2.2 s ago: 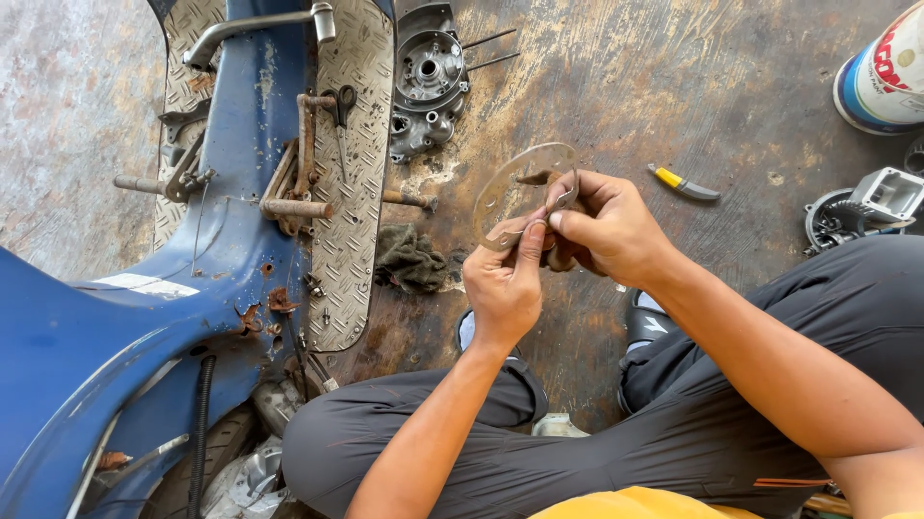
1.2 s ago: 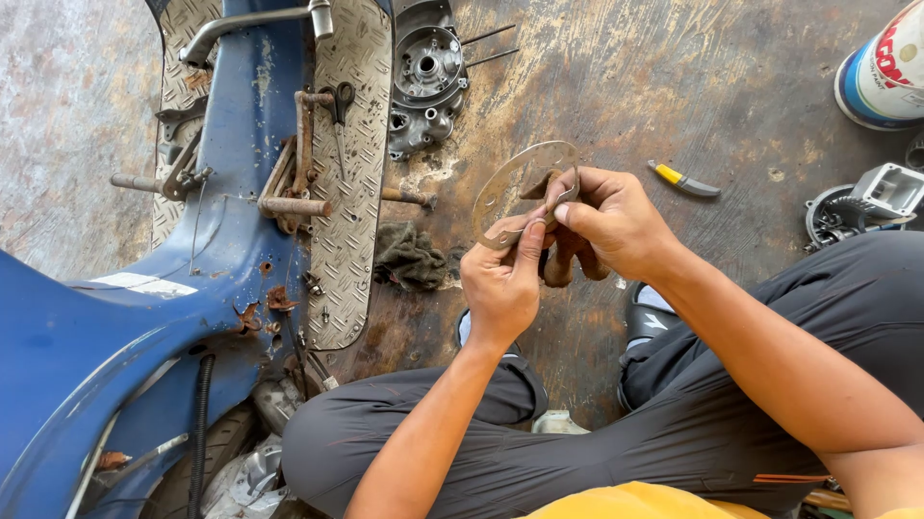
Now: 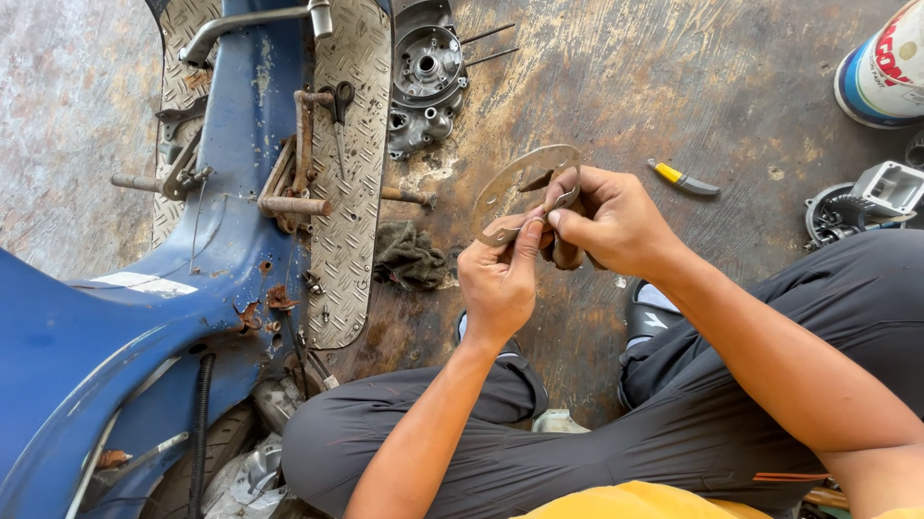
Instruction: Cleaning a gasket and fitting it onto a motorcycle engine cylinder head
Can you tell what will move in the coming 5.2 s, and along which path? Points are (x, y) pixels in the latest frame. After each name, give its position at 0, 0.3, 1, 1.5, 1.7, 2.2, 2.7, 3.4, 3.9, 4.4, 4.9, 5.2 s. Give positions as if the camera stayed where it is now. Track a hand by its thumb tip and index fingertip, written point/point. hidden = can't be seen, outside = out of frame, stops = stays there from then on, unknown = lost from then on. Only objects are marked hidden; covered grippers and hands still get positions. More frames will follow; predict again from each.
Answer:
thin metal ring gasket: (525, 195) (501, 179) (478, 187) (490, 194) (490, 196) (491, 200) (486, 191) (499, 204) stops
brown rag: (563, 245) (576, 229) (551, 222) (539, 247) (552, 252) (551, 246) (566, 220) (554, 239) (557, 246) (560, 231) (557, 247) (555, 247)
left hand: (538, 222)/(546, 214) (521, 217)/(531, 204) (515, 213)/(514, 211) (525, 216)/(532, 200) (526, 218)/(536, 197) (527, 225)/(540, 207) (518, 218)/(530, 200) (541, 229)/(550, 226) (542, 229)/(556, 234) (542, 238)/(546, 237) (531, 241)/(533, 236) (544, 234)/(526, 203)
right hand: (557, 219)/(547, 209) (595, 215)/(571, 159) (562, 211)/(573, 167) (543, 203)/(552, 181) (540, 202)/(544, 190) (537, 213)/(539, 199) (578, 163)/(557, 179) (550, 206)/(552, 204) (558, 183)/(543, 202) (572, 164)/(561, 189) (556, 210)/(555, 207) (567, 204)/(555, 215)

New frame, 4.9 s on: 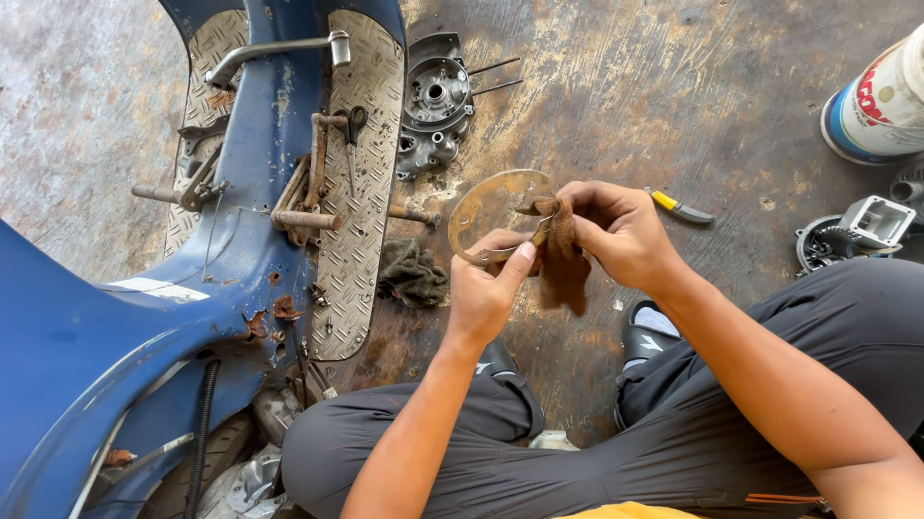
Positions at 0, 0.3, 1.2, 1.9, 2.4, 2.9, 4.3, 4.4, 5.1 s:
thin metal ring gasket: (502, 216) (503, 212) (506, 214) (514, 222) (511, 221) (506, 218) (523, 254) stops
brown rag: (562, 257) (560, 256) (558, 246) (566, 246) (562, 247) (573, 227) (557, 262) stops
left hand: (537, 250)/(539, 245) (550, 243)/(533, 212) (539, 249)/(516, 209) (538, 258)/(516, 216) (530, 256)/(507, 213) (526, 255)/(496, 214) (526, 227)/(527, 219) (527, 224)/(527, 217) (533, 228)/(532, 222)
right hand: (561, 221)/(561, 218) (572, 216)/(560, 226) (565, 206)/(560, 216) (568, 214)/(569, 219) (567, 208)/(559, 211) (594, 196)/(583, 179) (552, 257)/(542, 246) (567, 250)/(549, 233) (559, 245)/(549, 234)

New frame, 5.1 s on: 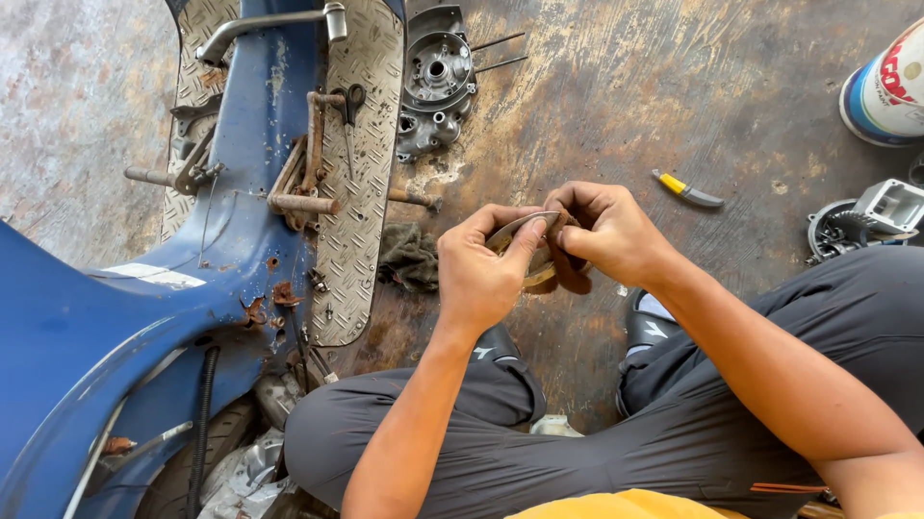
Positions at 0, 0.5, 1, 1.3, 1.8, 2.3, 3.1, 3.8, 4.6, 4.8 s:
brown rag: (566, 257) (568, 263) (568, 259) (570, 263) (576, 271) (568, 267) (563, 274) (568, 265) stops
left hand: (538, 224)/(537, 218) (535, 225)/(534, 216) (535, 227)/(539, 222) (537, 230)/(543, 220) (521, 229)/(541, 219) (534, 229)/(538, 220) (519, 221)/(536, 218) (529, 226)/(541, 222) (519, 223)/(533, 225) (522, 220)/(532, 223)
right hand: (565, 240)/(555, 229) (562, 245)/(556, 234) (566, 233)/(557, 231) (563, 239)/(559, 241) (565, 235)/(560, 242) (563, 239)/(559, 241) (563, 235)/(566, 238) (563, 245)/(555, 239) (551, 239)/(553, 233) (547, 225)/(547, 223)

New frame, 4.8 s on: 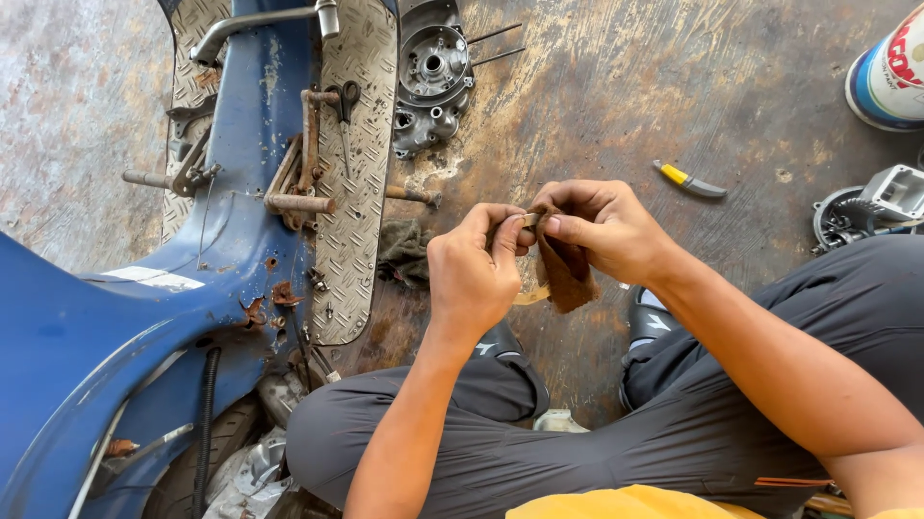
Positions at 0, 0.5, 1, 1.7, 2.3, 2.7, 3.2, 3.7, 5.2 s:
thin metal ring gasket: (530, 258) (531, 263) (532, 260) (539, 264) (545, 267) (550, 271) (551, 269) (543, 253) (552, 237)
brown rag: (566, 265) (560, 274) (576, 251) (596, 271) (589, 247) (579, 247) (583, 245) (580, 246) (588, 243)
left hand: (515, 218)/(526, 220) (525, 225)/(533, 227) (517, 225)/(531, 227) (541, 228)/(539, 225) (529, 230)/(533, 230) (529, 234)/(536, 237) (525, 231)/(534, 235) (534, 226)/(531, 228) (519, 228)/(522, 221)
right hand: (541, 221)/(541, 220) (544, 225)/(553, 232) (578, 183)/(574, 220) (562, 232)/(565, 243) (566, 240)/(575, 252) (566, 243)/(569, 253) (567, 241)/(572, 250) (565, 227)/(570, 239) (569, 202)/(577, 225)

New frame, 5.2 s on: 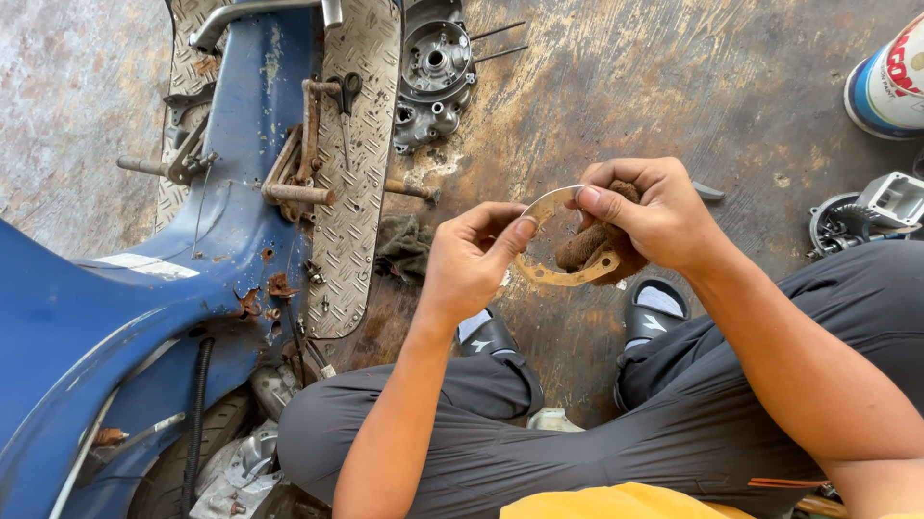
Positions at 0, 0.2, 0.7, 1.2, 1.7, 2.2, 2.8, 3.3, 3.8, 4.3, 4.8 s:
thin metal ring gasket: (564, 235) (563, 235) (567, 241) (569, 239) (573, 232) (577, 226) (584, 215) (574, 200) (541, 168) (524, 235) (526, 246)
brown rag: (601, 242) (597, 241) (599, 248) (604, 248) (603, 242) (608, 238) (620, 232) (621, 233) (597, 263) (597, 272) (586, 275)
left hand: (531, 225)/(533, 218) (541, 226)/(537, 218) (542, 232)/(548, 229) (478, 185)/(531, 206) (478, 195)/(505, 228) (483, 193)/(513, 231) (515, 216)/(538, 241) (536, 233)/(541, 236) (507, 212)/(516, 221) (512, 204)/(513, 184) (514, 210)/(525, 194)
right hand: (584, 200)/(590, 224) (585, 201)/(591, 225) (584, 202)/(588, 224) (586, 196)/(591, 221) (593, 186)/(595, 207) (600, 176)/(598, 198) (611, 164)/(607, 185) (622, 147)/(601, 165) (564, 218)/(570, 228) (564, 255)/(579, 268) (562, 261)/(583, 277)

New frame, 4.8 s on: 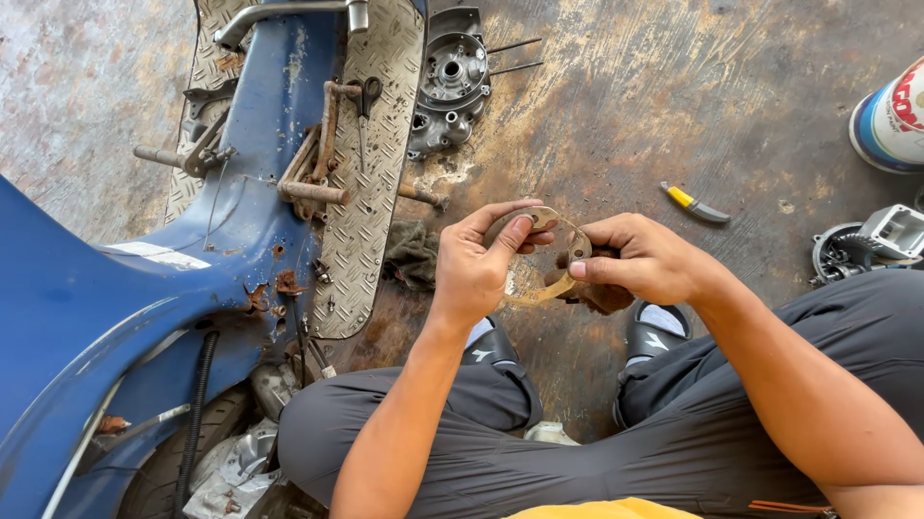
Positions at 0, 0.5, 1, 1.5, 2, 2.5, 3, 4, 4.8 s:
thin metal ring gasket: (537, 255) (539, 193) (540, 189) (539, 198) (547, 209) (560, 215) (564, 219) (564, 220) (562, 226)
brown rag: (595, 287) (617, 237) (602, 297) (597, 269) (586, 279) (611, 278) (596, 276) (608, 277) (607, 274)
left hand: (527, 220)/(538, 204) (484, 200)/(507, 198) (511, 215)/(524, 211) (523, 224)/(525, 221) (537, 236)/(536, 228) (550, 240)/(546, 237) (548, 239)/(545, 236) (552, 243)/(550, 242) (549, 250)/(545, 244)
right hand: (572, 272)/(592, 289) (594, 204)/(580, 197) (595, 224)/(588, 232) (586, 231)/(588, 238) (592, 217)/(591, 225) (600, 214)/(610, 212) (598, 214)/(613, 216) (601, 214)/(607, 213) (601, 211)/(604, 208)

